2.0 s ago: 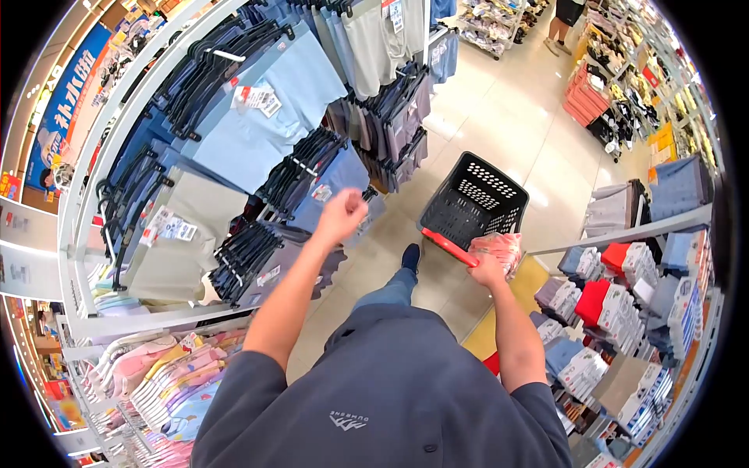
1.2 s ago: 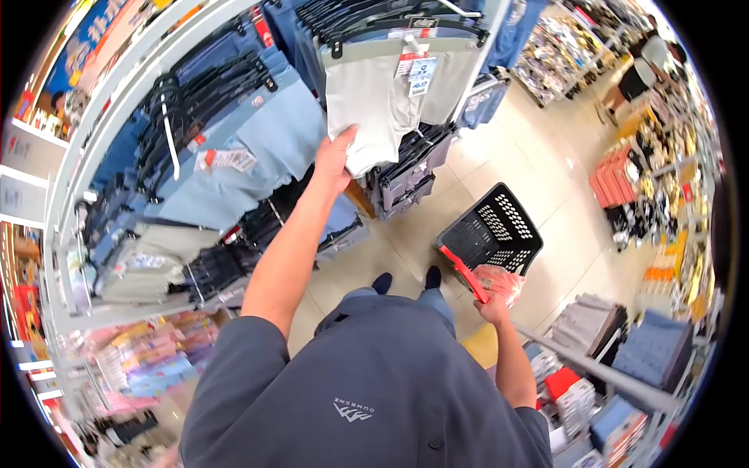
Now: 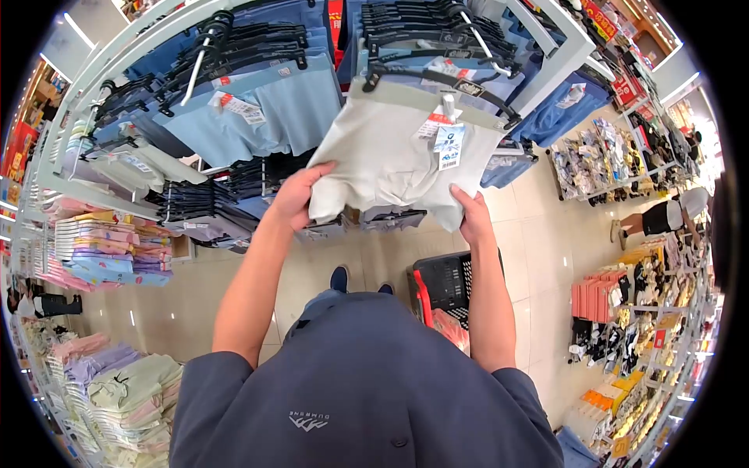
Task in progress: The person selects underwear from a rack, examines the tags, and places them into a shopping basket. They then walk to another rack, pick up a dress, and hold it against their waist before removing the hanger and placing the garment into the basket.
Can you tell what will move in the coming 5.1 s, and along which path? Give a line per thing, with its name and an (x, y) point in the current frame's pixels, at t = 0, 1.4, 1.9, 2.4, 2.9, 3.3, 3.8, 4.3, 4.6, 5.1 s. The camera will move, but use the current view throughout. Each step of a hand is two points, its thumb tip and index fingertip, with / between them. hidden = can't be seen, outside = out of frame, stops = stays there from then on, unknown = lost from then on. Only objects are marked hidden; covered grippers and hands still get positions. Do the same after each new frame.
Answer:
black shopping basket with red handle: (449, 284) (477, 280) (522, 264) (541, 223) (551, 187) (557, 160) (549, 133) (528, 104) (518, 89) (497, 64)
light grey boxer briefs on hanger: (404, 152) (442, 134) (442, 134) (442, 134) (442, 134) (442, 134) hidden hidden hidden hidden
left hand: (333, 165)/(346, 164) (370, 241)/(364, 247) (435, 257)/(427, 265) (402, 296)/(397, 302) (497, 220)/(494, 226) (479, 239)/(478, 246) (519, 222)/(515, 229) (517, 197)/(513, 206) (520, 188)/(516, 196) (526, 143)/(526, 149)
right hand: (452, 186)/(447, 177) (431, 315)/(434, 320) (490, 304)/(491, 308) (531, 275)/(531, 276) (548, 233)/(548, 235) (560, 199)/(562, 202) (564, 172)/(563, 172) (554, 139)/(554, 140) (546, 120)/(545, 120) (526, 87)/(523, 88)

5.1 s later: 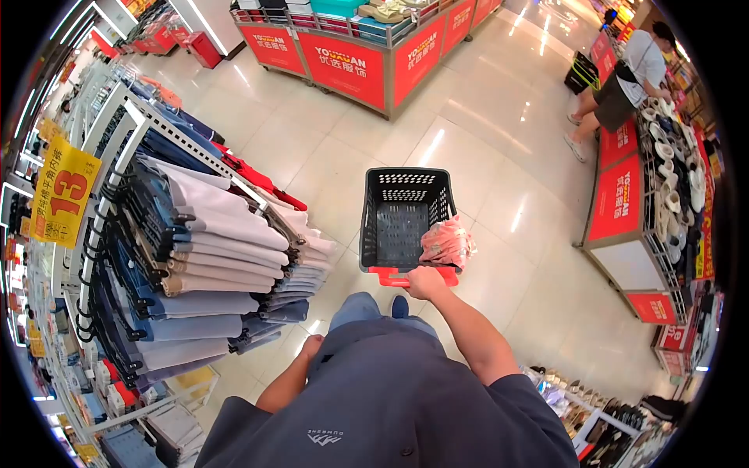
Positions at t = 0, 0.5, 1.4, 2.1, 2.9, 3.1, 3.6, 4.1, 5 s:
black shopping basket with red handle: (406, 220) (393, 170) (346, 114) (314, 86) (275, 78) (270, 77) (245, 55) stops
bright blue boxer briefs on hanger: hidden hidden (176, 133) (176, 133) (170, 120) (170, 133) (194, 84) (210, 87) (209, 89)
left hand: (330, 341)/(327, 345) (343, 313)/(342, 319) (355, 254)/(356, 261) (328, 185)/(332, 193) (166, 99)/(162, 112) (161, 114)/(160, 126) (173, 75)/(171, 79) (198, 61)/(197, 67) (199, 64)/(197, 68)
right hand: (410, 288)/(411, 285) (412, 232)/(418, 229) (394, 143)/(399, 140) (351, 101)/(354, 101) (314, 75)/(315, 74) (310, 73)/(312, 71) (199, 39)/(194, 47) (203, 56)/(203, 60) (206, 58)/(208, 57)

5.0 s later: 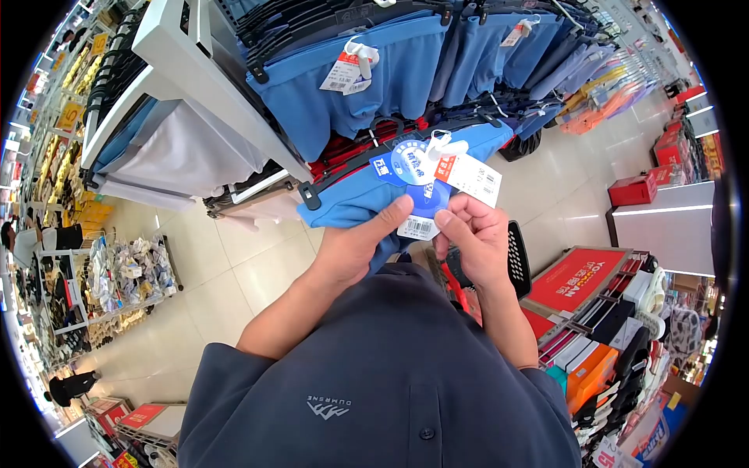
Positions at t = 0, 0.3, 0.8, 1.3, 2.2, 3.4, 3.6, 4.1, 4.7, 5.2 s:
bright blue boxer briefs on hanger: (396, 187) (402, 189) (400, 189) (412, 242) (360, 197) (381, 131) (393, 132) (371, 119) (343, 80) (344, 78)
grey-blue boxer briefs: hidden hidden hidden hidden hidden (465, 36) (478, 47) (574, 150) (535, 171) (438, 214)
dark grey clip hanger: hidden hidden hidden hidden hidden (463, 7) (504, 20) (633, 133) (563, 145) (471, 174)
left hand: (401, 197)/(410, 184) (391, 178)/(395, 166) (393, 193)/(395, 185) (410, 245)/(415, 237) (334, 191)/(345, 179) (365, 106)/(380, 101) (381, 110)/(396, 103) (342, 90)/(343, 89) (311, 78)/(305, 74) (359, 245)/(353, 172)
right hand: (441, 214)/(439, 220) (444, 223)/(441, 223) (464, 242)/(461, 242) (475, 61)/(472, 27) (413, 12)/outside (529, 30)/(529, 22) (558, 60)/(560, 57) (636, 153)/(636, 143) (599, 154)/(599, 146) (525, 195)/(524, 182)

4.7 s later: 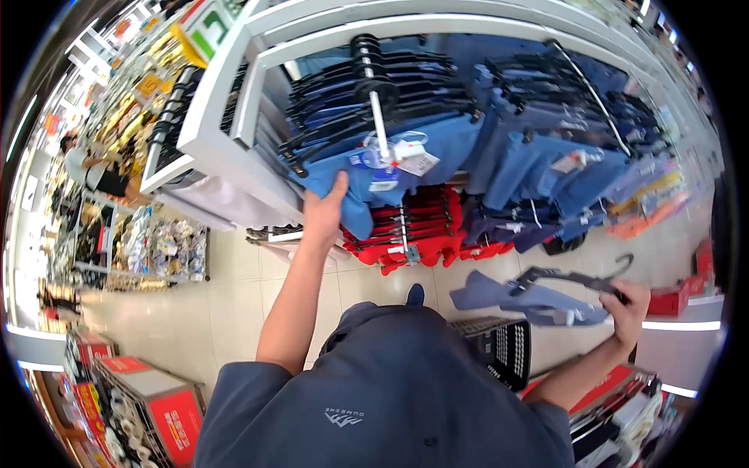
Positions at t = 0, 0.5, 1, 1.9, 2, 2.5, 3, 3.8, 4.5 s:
black shopping basket with red handle: (495, 349) (495, 349) (482, 367) (542, 331) (547, 327) (551, 323) stops
grey-blue boxer briefs: (532, 302) (406, 329) (353, 339) (475, 311) (487, 305) (497, 283) (472, 281) (462, 295) (470, 295)
dark grey clip hanger: (570, 281) (446, 305) (363, 300) (488, 271) (498, 263) (506, 239) (484, 241) (473, 252) hidden
left hand: (343, 171)/(343, 162) (327, 336)/(347, 275) (321, 302)/(354, 306) (448, 283)/(478, 288) (462, 279)/(490, 281) (471, 256)/(497, 248) (447, 258)/(478, 249) (435, 277)/(466, 282) unknown
right hand: (603, 298)/(608, 288) (486, 338)/(491, 326) (424, 384)/(443, 379) (522, 362)/(530, 360) (531, 358)/(539, 355) (539, 348)/(548, 341) (483, 304)/(475, 311) (484, 315)/(471, 326) (491, 316)/(489, 327)

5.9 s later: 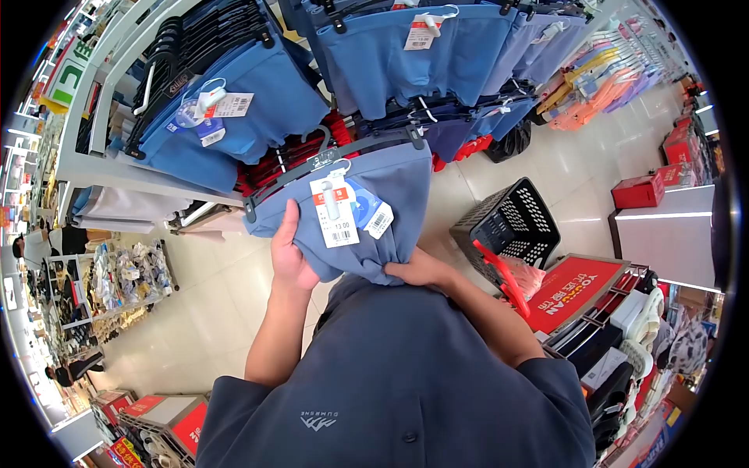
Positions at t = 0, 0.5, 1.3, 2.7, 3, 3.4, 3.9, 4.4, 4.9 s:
grey-blue boxer briefs: (349, 211) (364, 232) (259, 287) (271, 276) (286, 272) (282, 268) (355, 224) (301, 224) (287, 223)
dark grey clip hanger: (328, 158) (344, 179) (256, 242) (294, 230) (334, 212) (358, 192) (299, 250) (260, 259) (230, 247)
left hand: (284, 204)/(323, 188) (302, 229)/(338, 208) (220, 283)/(255, 253) (297, 276)/(295, 258) (334, 262)/(332, 248) (351, 236)/(354, 214) (357, 220)/(352, 215) (330, 226)/(333, 218) (310, 230)/(317, 226)
right hand: (384, 270)/(375, 250) (403, 264)/(394, 246) (317, 217)/(312, 202) (224, 274)/(210, 238) (254, 260)/(259, 252) (234, 277)/(226, 272) (210, 326)/(227, 309) (260, 201)/(237, 181) (288, 210)/(288, 199)

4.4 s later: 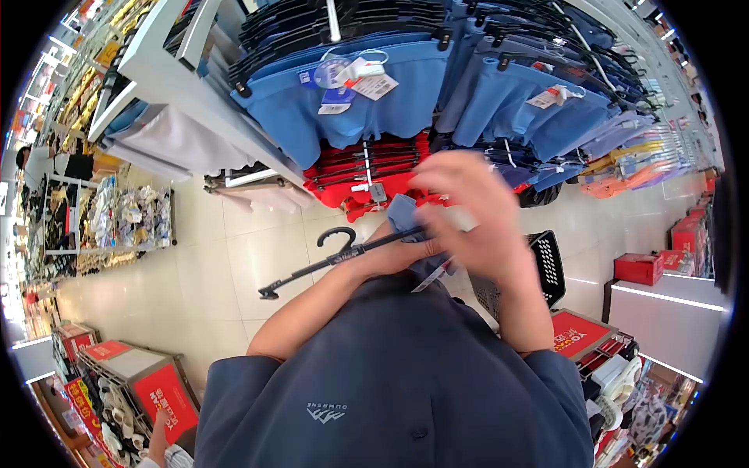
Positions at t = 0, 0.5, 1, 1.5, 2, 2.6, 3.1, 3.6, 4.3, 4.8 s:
black shopping basket with red handle: (527, 275) (527, 275) (527, 275) (527, 275) (527, 275) (527, 275) (527, 275) (568, 292) (591, 252) (598, 236)
grey-blue boxer briefs: (410, 232) (399, 228) (362, 221) (338, 224) (310, 218) (399, 254) (495, 305) (547, 305) (603, 233) (615, 201)
dark grey clip hanger: (348, 254) (326, 235) (333, 49) (304, 49) (310, 49) hidden hidden hidden hidden hidden
left hand: (444, 244)/(441, 235) (430, 244)/(428, 239) (390, 228)/(393, 222) (364, 231)/(367, 225) (330, 218)/(345, 213) (368, 230)/(382, 220) (489, 323)/(488, 312) (550, 280)/(545, 290) (607, 216)/(605, 227) (621, 205)/(618, 201)
right hand: (431, 209)/(425, 181) (418, 218)/(420, 207) (455, 66)/(460, 60) (355, 5)/outside (376, 144)/(376, 106) (433, 274)/(438, 251) (519, 286)/(534, 275) (524, 318)/(525, 320) (558, 288)/(558, 291) (574, 276)/(577, 274)

